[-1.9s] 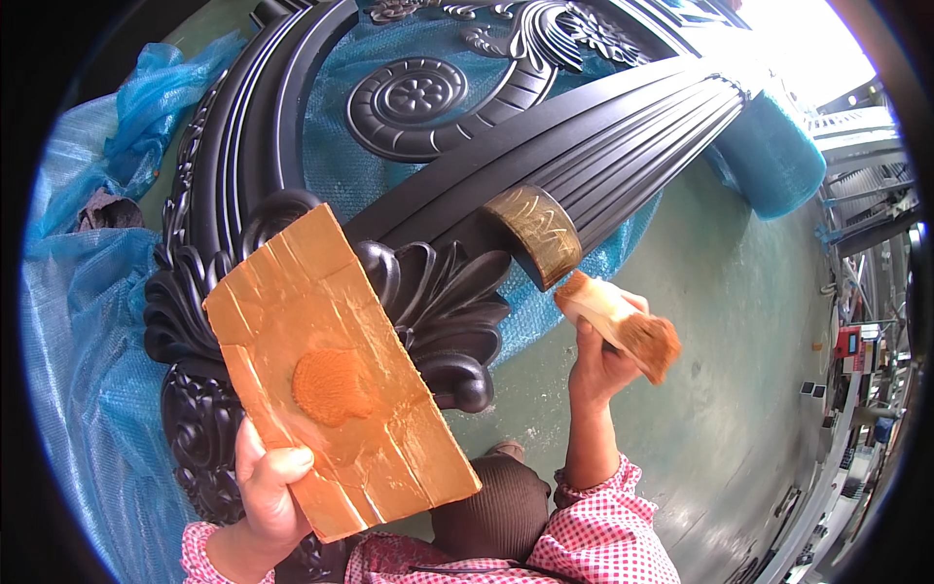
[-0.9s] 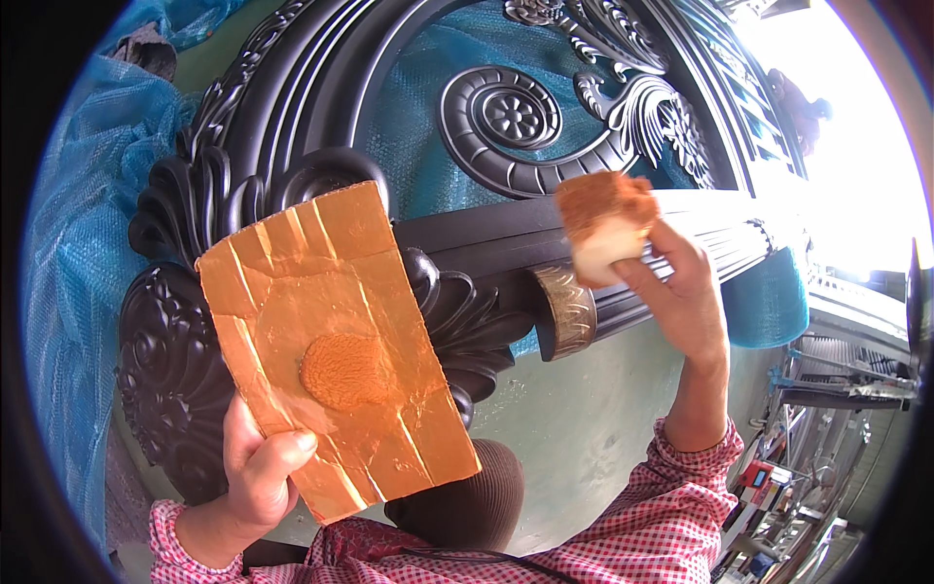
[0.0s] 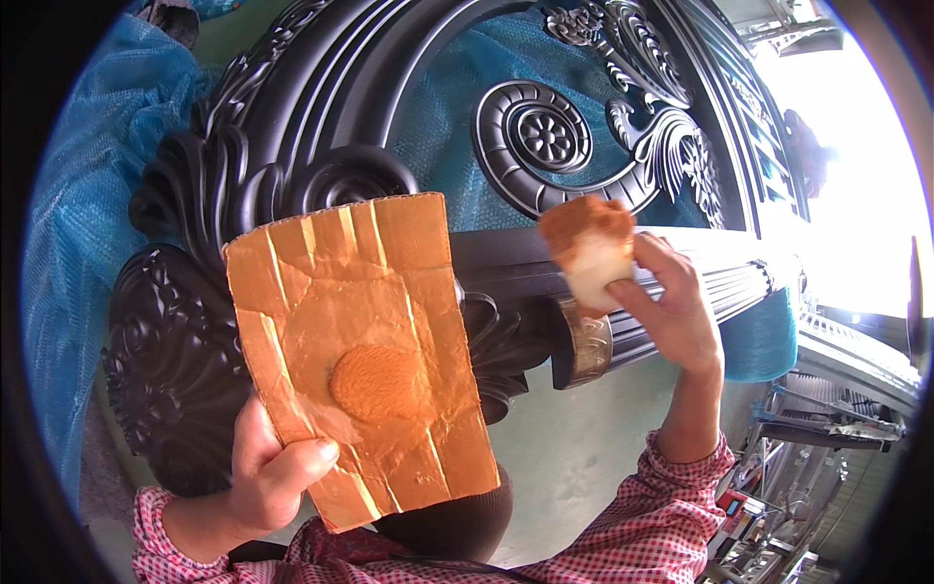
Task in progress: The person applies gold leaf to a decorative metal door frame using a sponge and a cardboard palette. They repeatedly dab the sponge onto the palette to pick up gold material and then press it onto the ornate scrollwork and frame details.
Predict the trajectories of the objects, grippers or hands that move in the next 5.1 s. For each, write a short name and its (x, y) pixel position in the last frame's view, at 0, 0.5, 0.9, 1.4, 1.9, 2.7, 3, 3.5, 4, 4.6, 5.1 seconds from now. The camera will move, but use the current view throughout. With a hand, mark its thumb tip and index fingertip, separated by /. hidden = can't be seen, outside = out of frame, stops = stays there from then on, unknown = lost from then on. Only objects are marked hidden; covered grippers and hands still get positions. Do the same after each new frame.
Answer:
gold-painted cardboard palette: (365, 362) (373, 364) (378, 367) (378, 365) (379, 361) (375, 361) (383, 354) (391, 351) (412, 353) (461, 372) (388, 338)
paint-stained sponge: (590, 251) (605, 259) (603, 256) (569, 277) (614, 266) (644, 335) (653, 373) (592, 415) (608, 439) (549, 421) (636, 280)
left hand: (321, 448)/(333, 379) (331, 446)/(342, 369) (331, 449)/(345, 374) (331, 451)/(347, 380) (329, 447)/(346, 375) (329, 446)/(336, 353) (334, 436)/(344, 348) (335, 428)/(345, 348) (365, 434)/(371, 377) (421, 443)/(433, 376) (342, 415)/(352, 341)
right hand: (606, 289)/(604, 249) (629, 288)/(625, 251) (621, 284)/(622, 242) (606, 293)/(611, 263) (619, 305)/(629, 271) (620, 363)/(639, 325) (605, 385)/(638, 347) (562, 403)/(603, 387) (572, 427)/(605, 412) (541, 441)/(566, 410) (617, 328)/(636, 305)

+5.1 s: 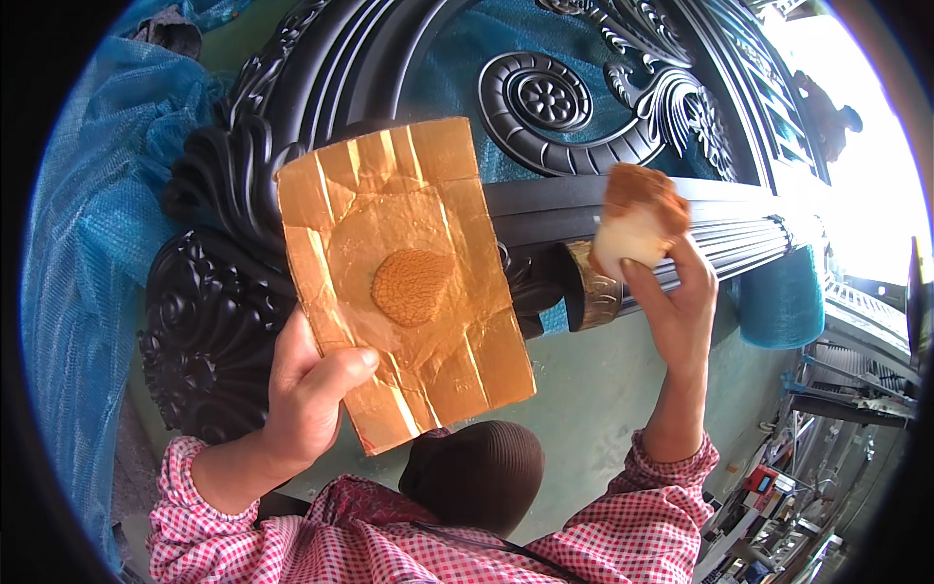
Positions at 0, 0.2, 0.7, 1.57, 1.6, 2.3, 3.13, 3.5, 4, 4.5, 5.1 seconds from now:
gold-painted cardboard palette: (404, 283) (404, 287) (398, 284) (399, 289) (403, 289) (407, 299) (393, 294) (398, 291) (394, 284) (386, 278) (393, 275)
paint-stained sponge: (639, 222) (638, 209) (591, 198) (636, 380) (650, 374) (603, 394) (653, 349) (619, 298) (632, 253) (611, 219) (580, 240)
left hand: (363, 356)/(371, 290) (359, 360)/(371, 291) (351, 361)/(364, 289) (353, 362)/(363, 281) (355, 362)/(366, 282) (366, 370)/(369, 281) (345, 370)/(350, 279) (351, 368)/(362, 274) (347, 363)/(352, 270) (340, 356)/(346, 268) (341, 352)/(346, 267)
right hand: (625, 270)/(641, 247) (627, 253)/(647, 237) (606, 241)/(626, 228) (597, 361)/(632, 339) (604, 355)/(642, 335) (575, 362)/(614, 361) (612, 342)/(641, 295) (636, 301)/(645, 263) (629, 266)/(632, 233) (615, 245)/(620, 214) (603, 265)/(619, 232)

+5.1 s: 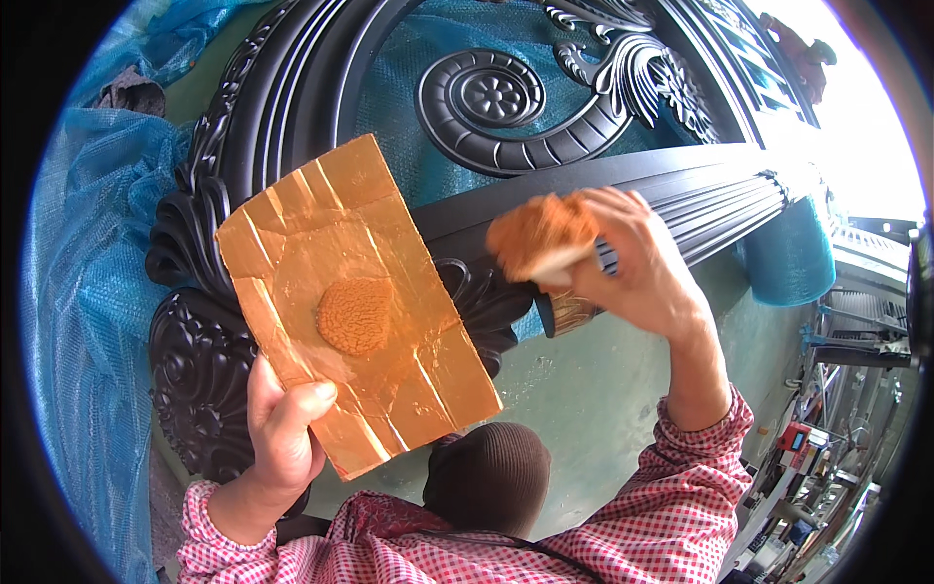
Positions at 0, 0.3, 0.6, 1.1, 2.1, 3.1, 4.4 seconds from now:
gold-painted cardboard palette: (358, 310) (358, 314) (349, 314) (335, 325) (342, 320) (334, 311) (862, 406)
paint-stained sponge: (543, 241) (622, 247) (623, 359) (591, 374) (611, 364) (622, 214) hidden
left hand: (317, 392)/(316, 308) (322, 396)/(323, 308) (313, 395)/(317, 308) (301, 405)/(298, 314) (304, 399)/(308, 310) (294, 386)/(309, 322) (839, 491)/(827, 422)
right hand: (572, 263)/(584, 225) (621, 281)/(627, 246) (587, 358)/(609, 309) (567, 361)/(600, 344) (570, 350)/(603, 336) (604, 259)/(616, 240) (877, 443)/(890, 422)

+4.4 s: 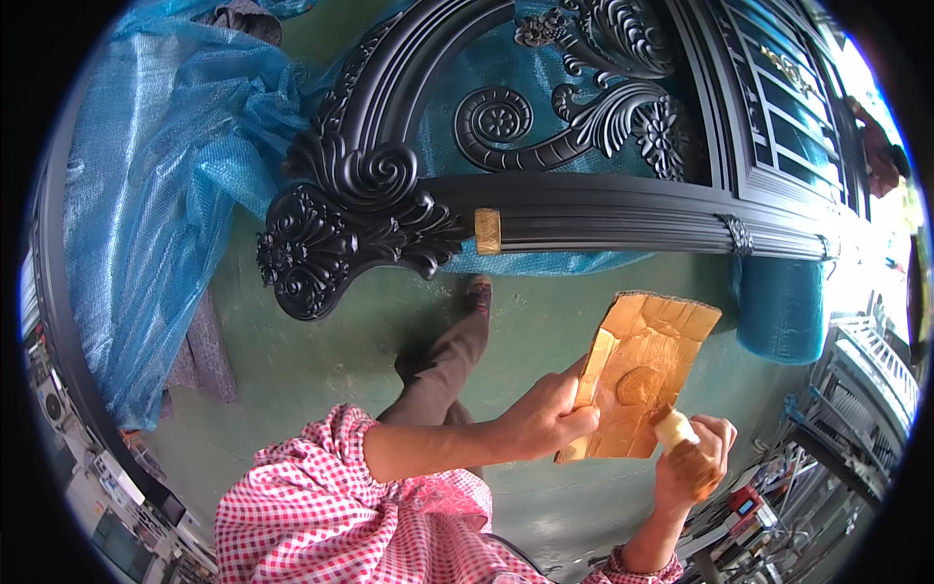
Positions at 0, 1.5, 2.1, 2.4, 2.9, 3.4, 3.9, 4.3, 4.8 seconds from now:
gold-painted cardboard palette: (639, 375) (406, 277) (402, 278) stops
paint-stained sponge: (682, 447) (500, 196) (502, 189) (501, 221) (505, 194) (511, 190) (487, 207) (513, 186) (508, 207)
left hand: (590, 414)/(604, 366) (418, 299)/(392, 295) (413, 301)/(388, 299) stops
right hand: (664, 430)/(681, 421) (498, 206)/(481, 188) (496, 201)/(482, 184) (502, 210)/(487, 201) (504, 210)/(494, 182) (510, 202)/(499, 181) (502, 210)/(488, 190) (504, 207)/(498, 178) (507, 221)/(498, 194)

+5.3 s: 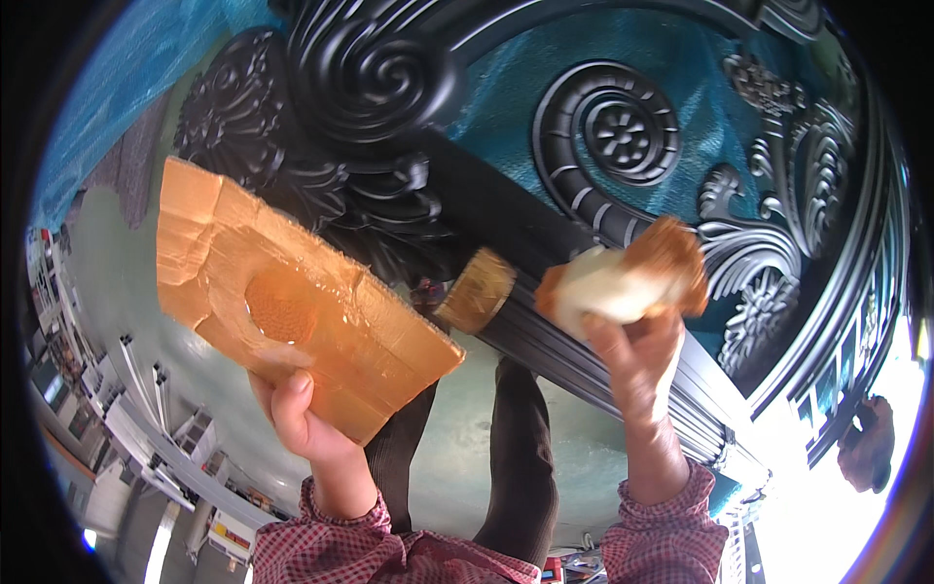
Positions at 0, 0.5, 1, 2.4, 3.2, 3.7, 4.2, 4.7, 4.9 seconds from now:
gold-painted cardboard palette: (296, 301) (557, 423) (692, 425) (691, 440) stops
paint-stained sponge: (622, 280) (757, 442) (748, 434) (734, 423) (744, 416) (743, 440) (723, 433) (709, 458) (711, 451)
left hand: (288, 378)/(272, 316) (524, 518)/(510, 420) (655, 499)/(678, 426) (662, 493)/(684, 445) (647, 503)/(677, 445) (654, 498)/(676, 451) stops
right hand: (591, 317)/(607, 266) (749, 465)/(751, 433) (733, 450)/(740, 450) (725, 443)/(735, 444) (740, 430)/(738, 423) (730, 454)/(738, 452) (713, 454)/(728, 452) (698, 467)/(718, 462) (701, 466)/(720, 459)

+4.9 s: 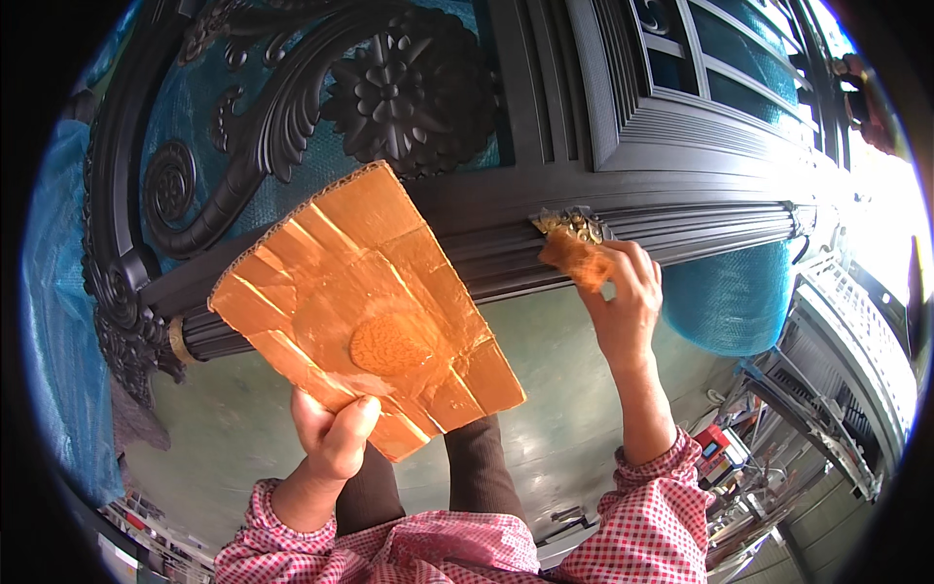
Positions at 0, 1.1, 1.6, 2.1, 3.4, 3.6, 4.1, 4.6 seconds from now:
gold-painted cardboard palette: (368, 315) (382, 304) (393, 312) (417, 332) (411, 346) (415, 341) (412, 335) (420, 332)
paint-stained sponge: (576, 258) (565, 192) (652, 272) (622, 268) (565, 282) (562, 270) (586, 287) (575, 282)
left hand: (359, 408)/(329, 333) (372, 399)/(348, 331) (380, 403)/(365, 335) (400, 402)/(387, 341) (395, 396)/(386, 348) (397, 389)/(386, 341) (395, 381)/(387, 333) (399, 377)/(393, 330)
right hand: (590, 285)/(600, 257) (600, 215)/(607, 206) (627, 285)/(645, 272) (607, 278)/(625, 265) (553, 276)/(569, 271) (549, 266)/(569, 262) (562, 272)/(582, 274) (564, 274)/(578, 273)

